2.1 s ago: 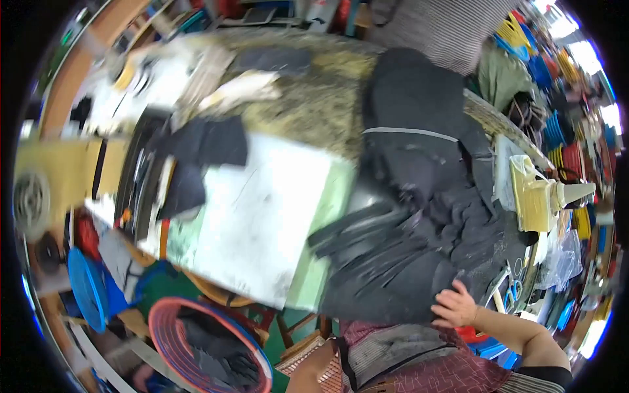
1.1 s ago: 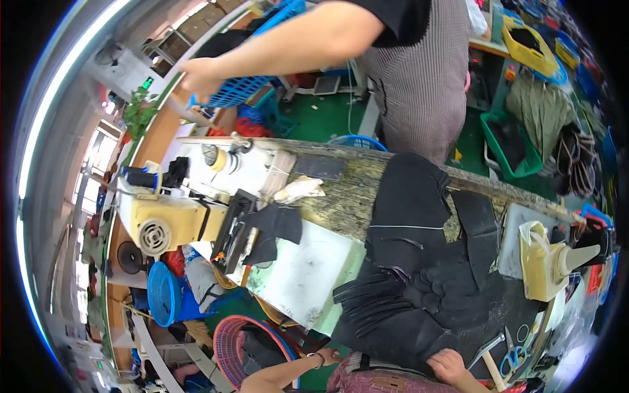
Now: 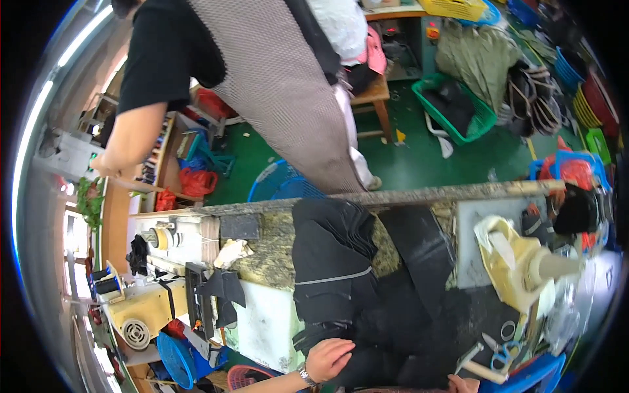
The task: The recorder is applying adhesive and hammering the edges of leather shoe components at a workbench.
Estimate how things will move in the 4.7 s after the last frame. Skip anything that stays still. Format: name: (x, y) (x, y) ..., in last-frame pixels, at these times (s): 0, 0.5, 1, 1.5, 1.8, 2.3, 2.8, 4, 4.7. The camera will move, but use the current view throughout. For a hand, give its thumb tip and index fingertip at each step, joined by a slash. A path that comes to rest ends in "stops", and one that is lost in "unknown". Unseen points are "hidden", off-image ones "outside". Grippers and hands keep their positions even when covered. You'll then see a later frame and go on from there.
metal hammer with wooden handle: (477, 367) (477, 367) (477, 367) (477, 367) (477, 367) (472, 359) outside outside outside
black seamed leather shoe upper: (393, 368) (393, 368) (393, 368) (393, 368) (393, 368) (410, 369) (402, 381) (403, 387) (405, 388)
left hand: (350, 358)/(354, 347) (353, 383)/(362, 371) (350, 385)/(358, 374) outside outside (401, 367)/(401, 362) (398, 373)/(399, 369) (394, 380)/(398, 374) (399, 383)/(400, 379)
right hand: (452, 386)/(451, 383) outside (434, 359)/(437, 354) (429, 391)/(432, 388) (419, 382)/(418, 377) (474, 362)/(477, 353) (425, 392)/(425, 381) (417, 392)/(420, 384) (418, 391)/(421, 385)

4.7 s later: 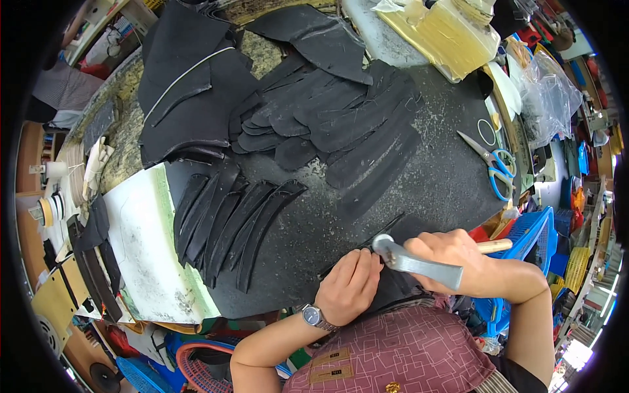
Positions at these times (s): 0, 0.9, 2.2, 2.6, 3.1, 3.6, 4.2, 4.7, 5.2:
metal hammer with wooden handle: (428, 265) (477, 188) stops
black seamed leather shoe upper: (387, 281) (379, 262) hidden hidden (390, 286) (387, 311) (420, 317) (413, 316) (415, 314)
cone-shaped glue pot lid: (477, 8) hidden outside outside hidden hidden hidden hidden hidden
left hand: (375, 267)/(373, 257) (350, 249)/(351, 241) outside outside (367, 294)/(369, 280) (377, 295)/(386, 288) (392, 294)/(402, 288) (381, 294)/(396, 284) (382, 296)/(393, 287)
right hand: (415, 265)/(415, 248) (375, 290)/(372, 270) (464, 19)/(449, 11) outside (521, 85)/(514, 71) (392, 287)/(395, 280) (404, 298)/(394, 284) stops

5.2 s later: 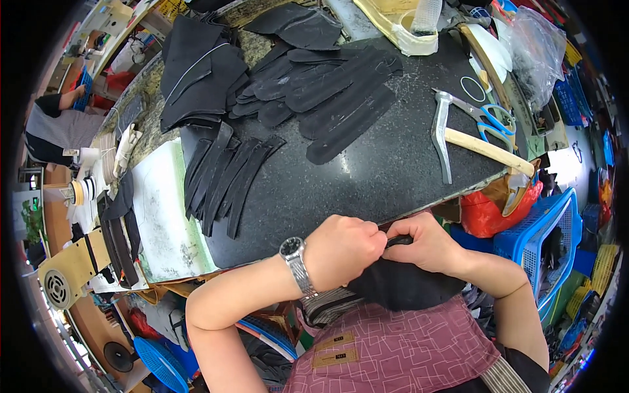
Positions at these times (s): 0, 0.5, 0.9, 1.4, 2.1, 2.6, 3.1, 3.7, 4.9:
black seamed leather shoe upper: (401, 278) (391, 255) (366, 237) (346, 201) (385, 228) (362, 228) (359, 226) (358, 229) (363, 223)
left hand: (364, 253)/(375, 244) (359, 216)/(369, 200) (363, 198)/(364, 193) (400, 197)/(397, 194) (377, 209)/(375, 207) (364, 190)/(366, 187) (366, 194)/(365, 189) (364, 193)/(372, 184) (361, 195)/(362, 185)
right hand: (386, 254)/(383, 245) (378, 232)/(376, 221) (380, 241)/(378, 220) (391, 236)/(387, 218) (376, 242)/(375, 224) (377, 237)/(374, 222) stops

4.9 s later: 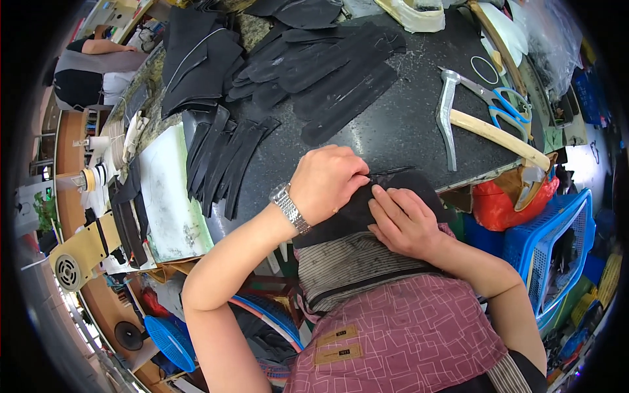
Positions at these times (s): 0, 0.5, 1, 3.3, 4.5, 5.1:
black seamed leather shoe upper: (362, 208) (358, 203) (391, 194) (376, 257) (374, 83) (374, 115)
glue brush with translucent cone handle: outside outside outside outside (476, 47) (445, 81)
left hand: (360, 179)/(361, 168) (347, 156)/(345, 151) (367, 178)/(361, 177) (367, 204)/(365, 201) (371, 95)/(383, 89) (388, 111)/(396, 98)
right hand: (375, 222)/(375, 203) (376, 221)/(374, 202) (375, 221)/(373, 203) (386, 203)/(385, 188) (492, 33)/(487, 40) (429, 105)/(462, 55)

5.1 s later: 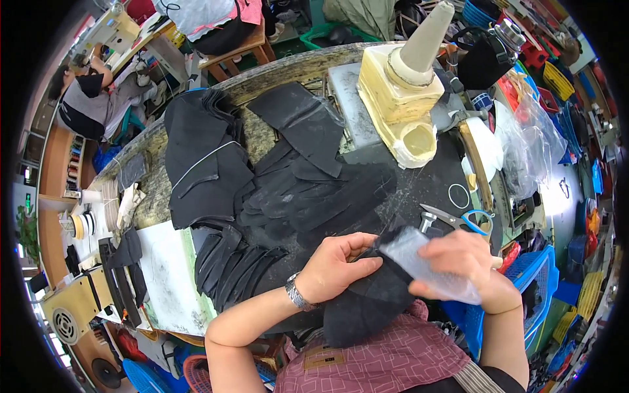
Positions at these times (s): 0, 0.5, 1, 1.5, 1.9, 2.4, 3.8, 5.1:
metal hammer with wooden handle: (427, 223) (427, 223) (427, 223) (427, 223) (427, 223) (435, 262) (397, 294) (378, 293)
black seamed leather shoe upper: (374, 290) (371, 280) (154, 253) (161, 259) stops
black seamed leather shoe upper: (300, 123) (300, 123) (300, 123) (306, 125) (327, 73) (339, 291) (373, 309) (369, 313)
cone-shaped glue pot lid: (421, 47) (421, 47) (421, 47) (457, 83) (429, 113) (434, 123) stops
glue brush with translucent cone handle: (425, 261) (432, 238) (434, 119) (431, 136) hidden hidden hidden hidden
left hand: (380, 264)/(385, 245) (348, 272)/(350, 248) (137, 267)/(120, 256) (271, 134)/(298, 110) (260, 81)/(286, 55) (354, 317)/(349, 294) (355, 303)/(366, 285) (352, 307)/(359, 288)
right hand: (410, 279)/(441, 257) (411, 252)/(441, 238) (433, 91)/(444, 80) (438, 73)/(446, 68) (412, 112)/(428, 89) (439, 255)/(436, 239) (408, 307)/(403, 292) (402, 301)/(391, 285)

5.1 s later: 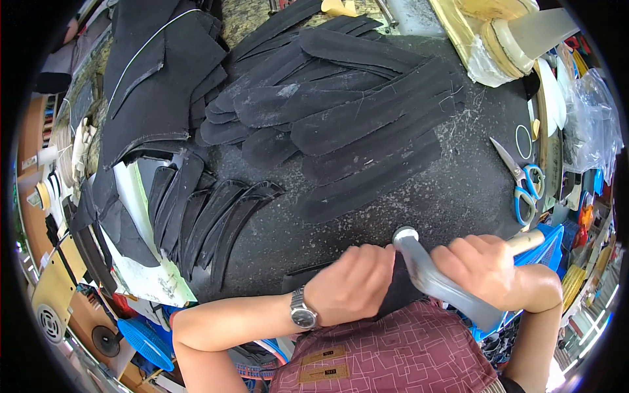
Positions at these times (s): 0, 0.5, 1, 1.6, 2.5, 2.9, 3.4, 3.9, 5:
metal hammer with wooden handle: (447, 285) (444, 279) (439, 287) (427, 289) (421, 297) (413, 302) (417, 292) (424, 299) (393, 309)
black seamed leather shoe upper: (398, 285) (380, 282) (387, 284) (375, 285) (371, 295) (374, 292) (378, 291) (375, 294) (361, 295)
left hand: (375, 274)/(388, 249) (362, 268)/(369, 253) (354, 277)/(370, 257) (343, 283)/(354, 262) (338, 286)/(355, 266) (349, 284)/(354, 262) (351, 284)/(355, 261) (344, 285)/(351, 265) (340, 299)/(341, 281)
right hand: (446, 275)/(439, 252) (442, 274)/(436, 251) (437, 278)/(434, 259) (428, 284)/(423, 262) (418, 290)/(415, 267) (414, 294)/(410, 272) (416, 296)/(412, 275) (411, 295)/(407, 274) (392, 294)/(387, 276)

